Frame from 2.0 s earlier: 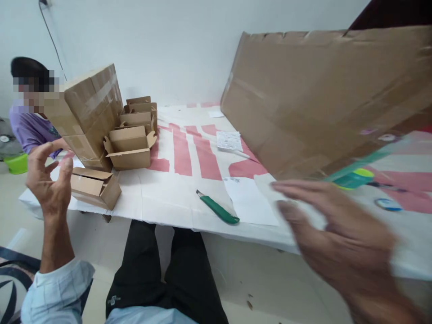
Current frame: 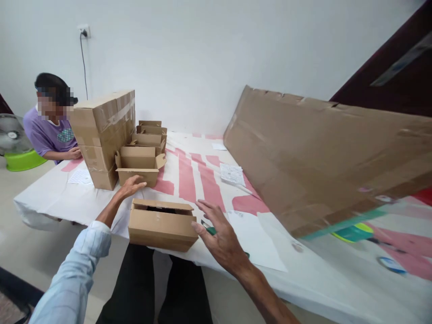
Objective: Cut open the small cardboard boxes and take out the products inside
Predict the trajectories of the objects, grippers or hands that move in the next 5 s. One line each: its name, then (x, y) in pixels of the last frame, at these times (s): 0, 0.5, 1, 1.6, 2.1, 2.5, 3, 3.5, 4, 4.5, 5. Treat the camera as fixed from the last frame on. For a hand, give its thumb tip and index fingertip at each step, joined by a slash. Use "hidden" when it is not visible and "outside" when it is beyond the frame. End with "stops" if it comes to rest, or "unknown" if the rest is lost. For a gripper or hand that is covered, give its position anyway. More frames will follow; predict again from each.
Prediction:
small cardboard box with taped flaps: (163, 225) (162, 223) (164, 221) (167, 225) (178, 220) (187, 218) (185, 223) stops
open empty cardboard box: (139, 167) (140, 160) stops
small white sticker: hidden hidden hidden hidden (156, 211) (172, 208) (173, 208) stops
left hand: (147, 184)/(144, 179) (149, 172)/(143, 174) (150, 172)/(147, 174) (141, 247)/(143, 206) (160, 243)/(154, 198) (168, 240)/(168, 199) (172, 242)/(169, 199) stops
right hand: (194, 221)/(193, 202) (182, 234)/(180, 211) (181, 235)/(182, 213) (186, 236)/(186, 216) (206, 236)/(204, 213) (210, 214)/(203, 202) (177, 207)/(181, 211) (176, 201)/(179, 208) stops

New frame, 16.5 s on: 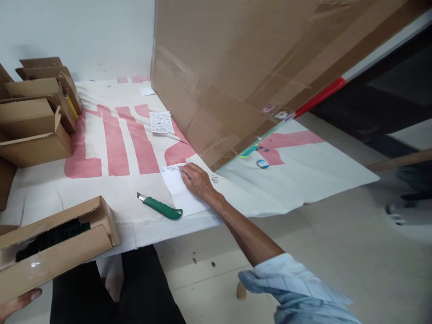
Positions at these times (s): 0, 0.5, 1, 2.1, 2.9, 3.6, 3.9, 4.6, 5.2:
small cardboard box with taped flaps: hidden hidden hidden outside outside (61, 282) (52, 290) (44, 294) (46, 304)
green jar: hidden hidden hidden (74, 269) (77, 261) (94, 242) (95, 239) (97, 240) (80, 246)
right hand: (182, 174)/(175, 171) (179, 174)/(174, 171) (180, 178)/(176, 175) (121, 265)/(115, 273) (100, 262)/(100, 255) (116, 242)/(113, 233) (116, 242)/(107, 232) (113, 249)/(92, 227) (103, 257)/(74, 232)

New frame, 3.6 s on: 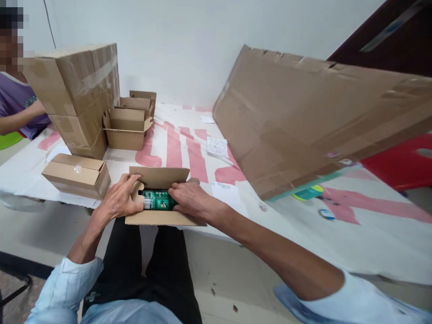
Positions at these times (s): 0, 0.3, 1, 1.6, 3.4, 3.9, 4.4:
small cardboard box with taped flaps: (161, 197) (160, 196) (156, 196) (155, 201) (152, 218) stops
green jar: (158, 200) (157, 200) (157, 202) (155, 195) (126, 158) (138, 156) (138, 137)
left hand: (141, 204)/(143, 178) (128, 193)/(128, 174) (140, 223)/(131, 182) (139, 222)/(130, 180) unknown
right hand: (175, 206)/(173, 199) (173, 207)/(167, 198) (168, 211)/(154, 193) (169, 207)/(153, 185) (144, 170)/(146, 133) unknown

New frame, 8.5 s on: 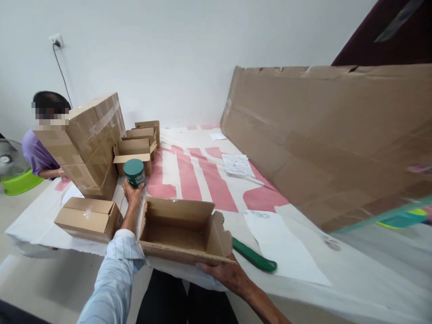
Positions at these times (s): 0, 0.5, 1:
right hand: (198, 261)/(197, 239) (200, 259)/(206, 224) (196, 258)/(205, 221)

